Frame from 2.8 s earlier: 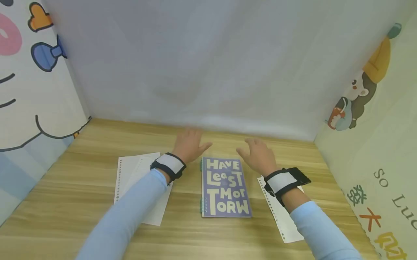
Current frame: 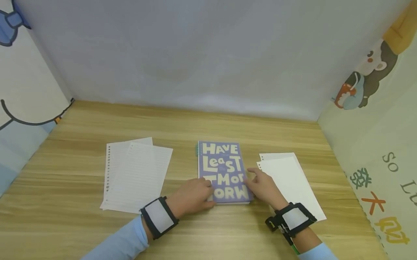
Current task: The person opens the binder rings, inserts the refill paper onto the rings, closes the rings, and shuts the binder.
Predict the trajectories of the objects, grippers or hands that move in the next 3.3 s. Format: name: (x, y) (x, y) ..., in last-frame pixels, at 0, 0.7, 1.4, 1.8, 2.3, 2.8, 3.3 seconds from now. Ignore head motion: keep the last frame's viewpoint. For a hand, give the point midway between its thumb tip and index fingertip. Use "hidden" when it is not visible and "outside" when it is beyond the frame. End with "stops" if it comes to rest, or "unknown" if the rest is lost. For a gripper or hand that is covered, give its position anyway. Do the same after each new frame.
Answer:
purple ring binder notebook: (223, 172) (224, 172) (214, 173) (202, 174) (209, 178) (217, 182) (218, 183)
left hand: (210, 196) (211, 196) (192, 160) (170, 158) (163, 175) (169, 183) (170, 186)
right hand: (241, 172) (241, 171) (208, 171) (209, 182) (223, 191) (232, 196) (232, 197)

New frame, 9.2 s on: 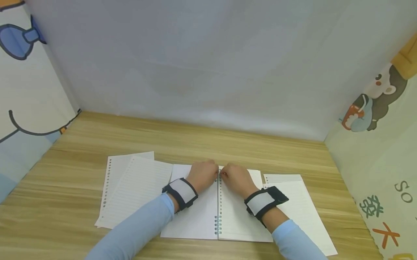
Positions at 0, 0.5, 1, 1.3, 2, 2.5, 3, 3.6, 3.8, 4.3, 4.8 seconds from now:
left hand: (214, 171) (213, 170) (214, 174) (213, 174) (213, 176) (213, 176) (210, 176) (208, 181) (210, 196) (215, 210) (213, 210)
right hand: (218, 172) (218, 171) (217, 174) (217, 174) (218, 177) (217, 177) (218, 176) (220, 183) (220, 194) (216, 208) (217, 210)

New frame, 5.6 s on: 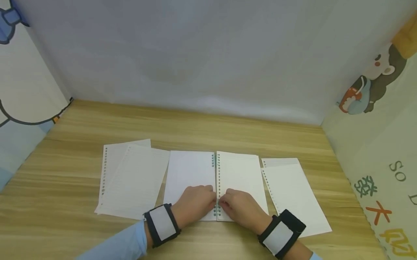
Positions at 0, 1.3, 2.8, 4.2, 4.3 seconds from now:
left hand: (212, 198) (212, 202) (211, 208) stops
right hand: (216, 199) (216, 202) (218, 209) stops

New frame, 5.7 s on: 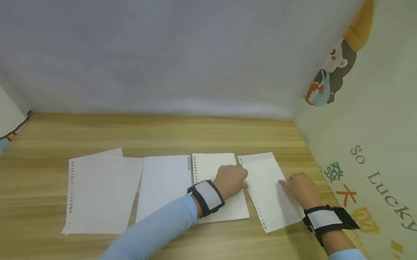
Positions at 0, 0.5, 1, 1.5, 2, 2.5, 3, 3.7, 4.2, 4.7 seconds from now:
white punched refill sheet: (270, 192) (270, 191) (273, 188) (274, 186) (254, 179) (231, 182) (219, 183) stops
left hand: (240, 180) (248, 196) (253, 194) (252, 189) (225, 181) (203, 186) (190, 178) (191, 165) stops
right hand: (278, 183) (279, 185) (282, 182) (284, 176) (269, 169) (246, 173) (236, 173) stops

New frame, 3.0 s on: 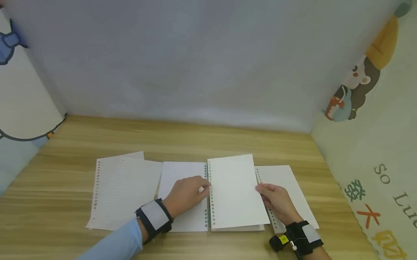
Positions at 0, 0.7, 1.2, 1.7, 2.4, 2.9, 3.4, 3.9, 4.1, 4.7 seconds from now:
left hand: (207, 184) (207, 172) (208, 171) (207, 173) (208, 175) (209, 179) (210, 199) (208, 204) (209, 205) (211, 208)

